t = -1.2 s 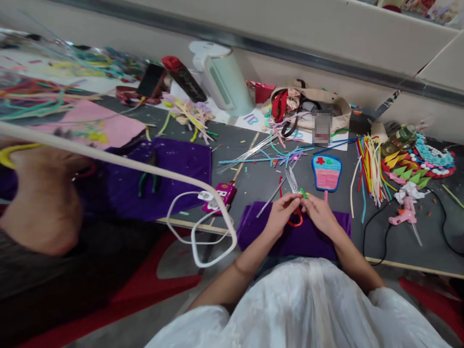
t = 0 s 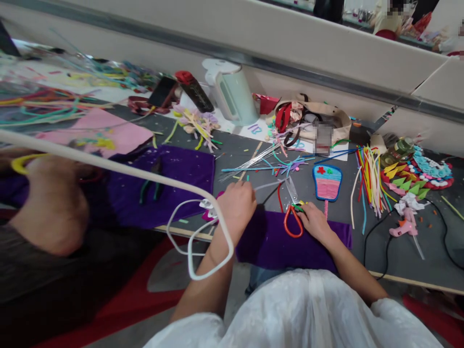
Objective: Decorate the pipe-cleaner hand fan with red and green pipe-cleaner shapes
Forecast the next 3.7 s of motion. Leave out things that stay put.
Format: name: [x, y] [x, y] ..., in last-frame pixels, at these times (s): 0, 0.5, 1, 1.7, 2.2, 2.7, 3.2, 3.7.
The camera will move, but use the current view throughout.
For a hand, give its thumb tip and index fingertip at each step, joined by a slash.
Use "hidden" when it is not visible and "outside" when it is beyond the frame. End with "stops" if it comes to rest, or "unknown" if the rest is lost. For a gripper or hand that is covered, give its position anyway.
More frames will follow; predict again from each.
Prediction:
short green pipe-cleaner piece: [300, 204] [347, 183] [362, 186] [353, 175] [337, 175] [342, 182] [339, 184] [335, 184]
thin pale lilac stick: [268, 185] [315, 190] [331, 221] hidden hidden hidden hidden hidden
left hand: [251, 192]/[252, 194] [291, 207]/[291, 214] [320, 192]/[318, 187] [327, 176]/[327, 174] [332, 179]/[331, 176] [333, 184]/[337, 175] [332, 185]/[333, 179] [327, 181]/[330, 178]
right hand: [299, 213]/[297, 212] [335, 183]/[333, 183] [351, 186]/[352, 191] [355, 179]/[350, 175] [339, 179]/[334, 184] [341, 182]/[335, 186] [337, 186]/[331, 188] [333, 186]/[326, 187]

